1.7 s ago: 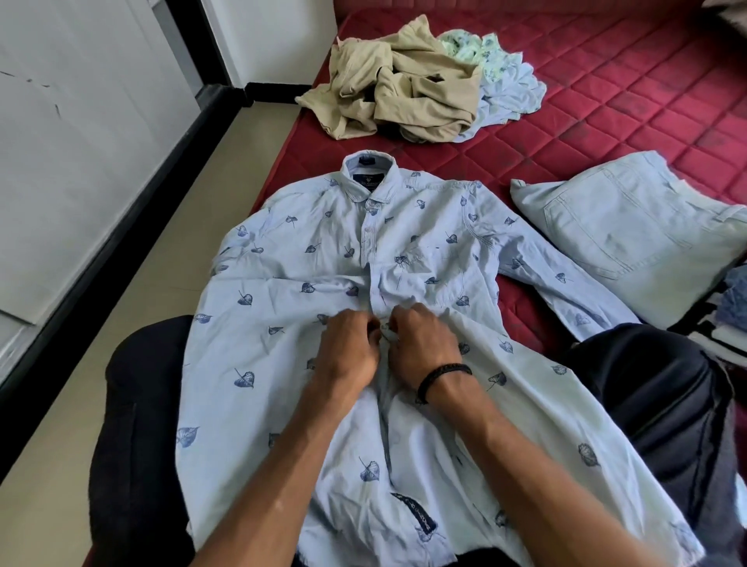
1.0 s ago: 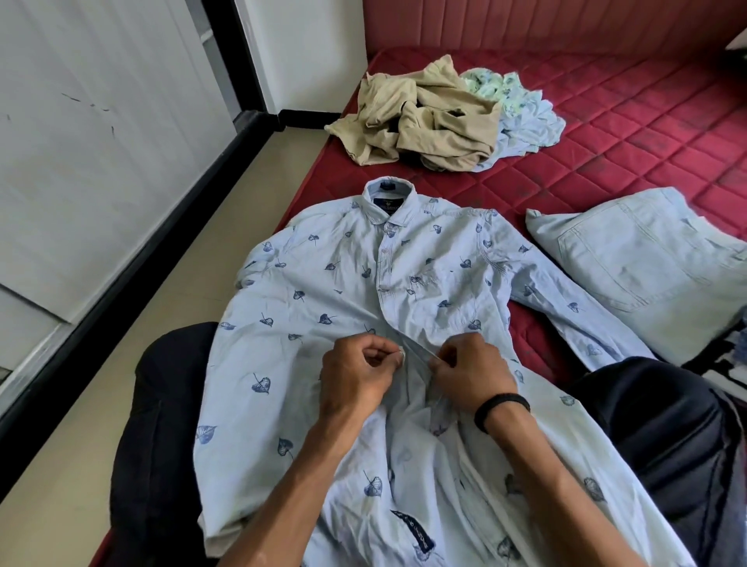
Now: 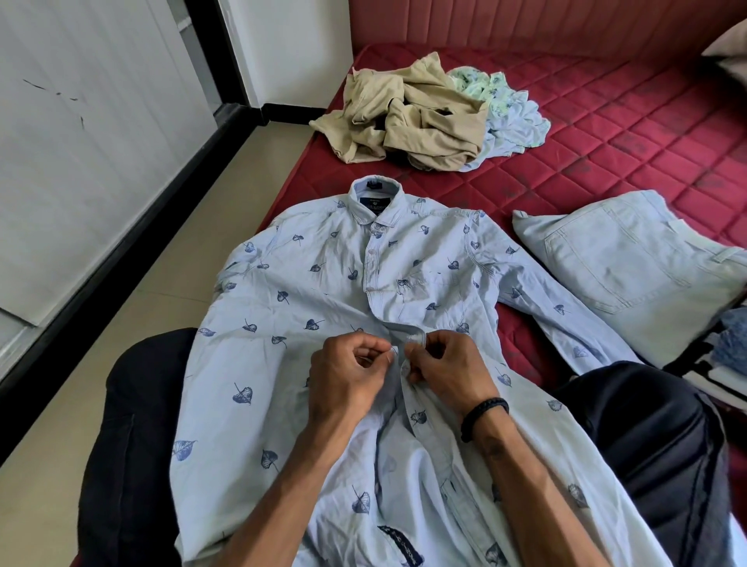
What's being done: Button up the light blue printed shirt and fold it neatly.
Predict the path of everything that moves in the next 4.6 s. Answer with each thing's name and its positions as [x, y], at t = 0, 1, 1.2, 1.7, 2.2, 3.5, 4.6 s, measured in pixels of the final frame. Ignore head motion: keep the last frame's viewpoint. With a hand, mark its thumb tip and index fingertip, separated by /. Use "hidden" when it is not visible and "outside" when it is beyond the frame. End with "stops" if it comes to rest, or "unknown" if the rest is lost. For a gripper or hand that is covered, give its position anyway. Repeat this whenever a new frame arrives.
light blue printed shirt: [383, 320] [379, 321] [378, 321] [376, 321] [375, 322] [386, 335] [384, 318]
left hand: [391, 351]/[388, 349] [390, 350]/[387, 345] [389, 351]/[386, 346] [385, 351]/[386, 349] [397, 340]/[388, 344] [378, 312]/[377, 291] [372, 360]/[380, 352]
right hand: [410, 344]/[417, 366] [394, 356]/[397, 364] [394, 357]/[393, 361] [396, 351]/[391, 358] [386, 352]/[392, 359] [389, 329]/[376, 325] [410, 354]/[413, 360]

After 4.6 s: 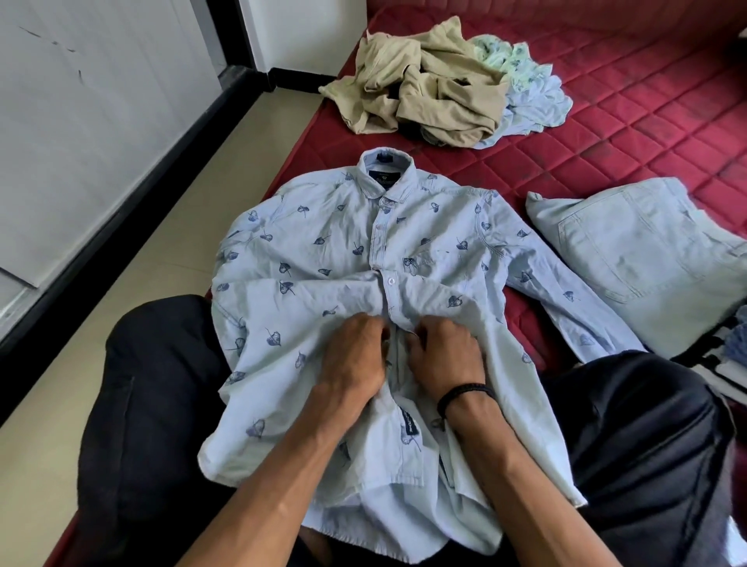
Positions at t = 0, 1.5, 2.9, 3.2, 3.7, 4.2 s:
left hand: [376, 340]/[385, 332] [402, 322]/[402, 337] [395, 293]/[392, 287] [373, 338]/[382, 330] [385, 348]/[384, 346] [381, 350]/[387, 345]
right hand: [415, 336]/[418, 342] [404, 342]/[405, 345] [397, 351]/[413, 336] [416, 347]/[416, 341] [421, 359]/[419, 349] [417, 355]/[418, 354]

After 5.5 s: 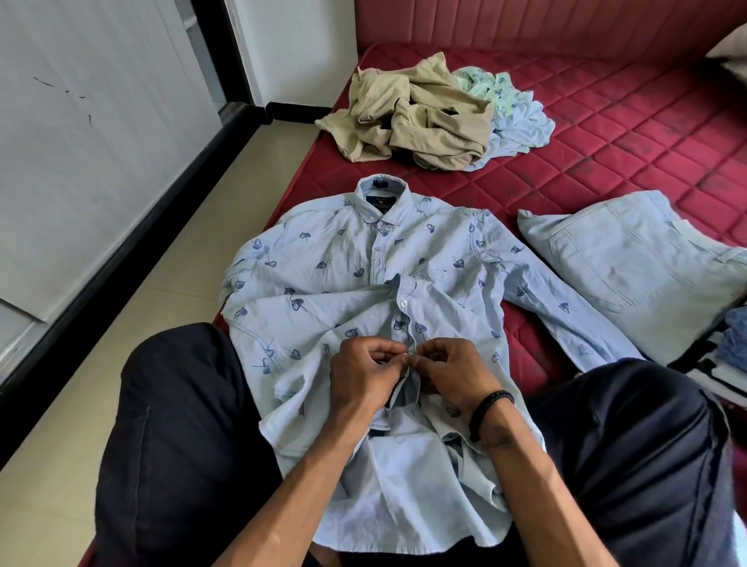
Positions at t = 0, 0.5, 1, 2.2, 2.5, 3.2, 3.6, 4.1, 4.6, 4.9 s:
light blue printed shirt: [391, 316] [391, 315] [390, 314] [382, 300] [383, 302] outside hidden hidden outside outside
left hand: [409, 355]/[405, 349] [402, 346]/[404, 344] [400, 343]/[394, 341] [347, 233]/[334, 219] [330, 212]/[310, 197] outside unknown
right hand: [407, 358]/[410, 359] [409, 354]/[412, 358] [400, 353]/[408, 356] [438, 230]/[437, 230] [451, 209]/[454, 200] outside unknown

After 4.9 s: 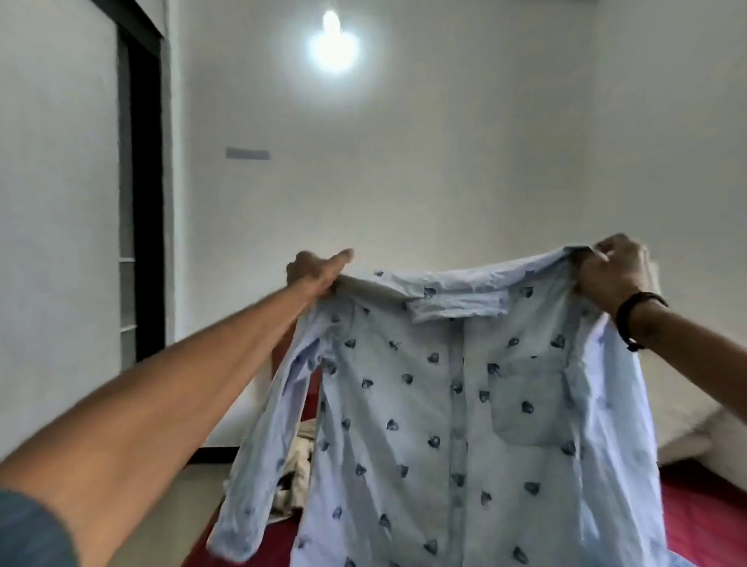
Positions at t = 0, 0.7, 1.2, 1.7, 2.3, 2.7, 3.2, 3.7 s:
light blue printed shirt: [455, 433] [387, 544] outside outside outside outside outside outside
left hand: [355, 253]/[332, 279] [294, 425]/[300, 406] [175, 542]/[185, 532] outside/[199, 549] outside outside outside outside
right hand: [587, 253]/[590, 265] outside outside outside outside outside outside outside

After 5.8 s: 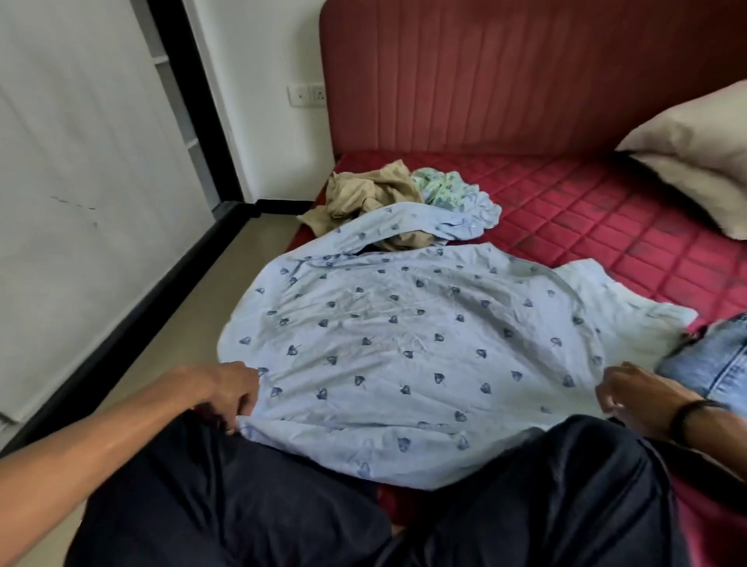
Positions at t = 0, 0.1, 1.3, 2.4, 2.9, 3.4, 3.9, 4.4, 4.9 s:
light blue printed shirt: [409, 345] [402, 344] [391, 305] [390, 310] [370, 301] [372, 297] [385, 307] [370, 306] [409, 333]
left hand: [232, 431]/[240, 421] [238, 424]/[242, 413] [253, 297]/[247, 314] [261, 351]/[267, 355] [272, 308]/[269, 290] [269, 299]/[279, 306] [361, 341]/[357, 305] [275, 362]/[309, 321] [266, 402]/[298, 373]
right hand: [625, 417]/[616, 414] [616, 385]/[598, 384] [543, 271]/[560, 286] [522, 428]/[519, 397] [490, 438]/[460, 438] [522, 280]/[526, 258] [540, 294]/[547, 272] [511, 360]/[496, 332] [552, 370]/[536, 364]

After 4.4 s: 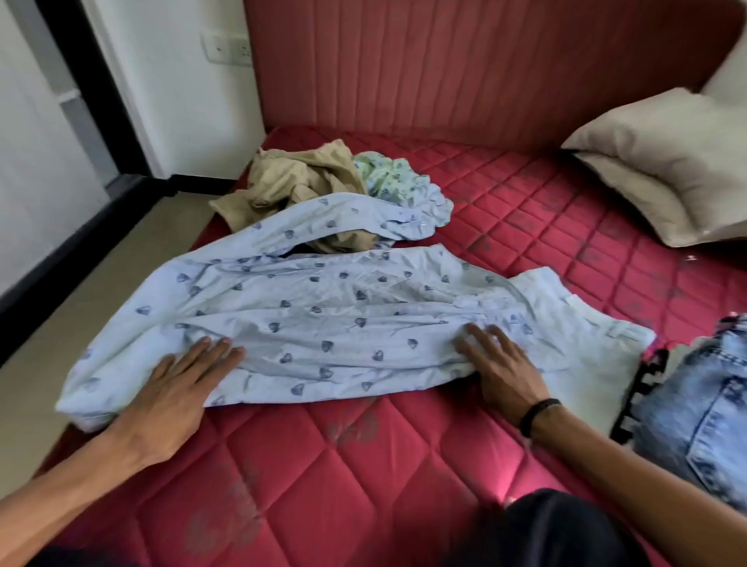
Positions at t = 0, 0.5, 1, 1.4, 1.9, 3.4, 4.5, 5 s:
light blue printed shirt: [315, 321] [363, 359] [334, 370] [329, 386] [327, 370] [339, 420] [331, 405] [337, 409]
left hand: [184, 404]/[231, 348] [161, 473]/[212, 425] [179, 328]/[167, 341] [211, 284]/[192, 299] [203, 273]/[162, 292] [153, 453]/[126, 442] [325, 430]/[315, 387] [322, 424]/[311, 384]
right hand: [482, 389]/[464, 353] [532, 409]/[509, 392] [496, 345]/[503, 356] [443, 289]/[429, 272] [513, 274]/[507, 272] [398, 262]/[396, 257] [527, 411]/[555, 411] [519, 396]/[546, 409]

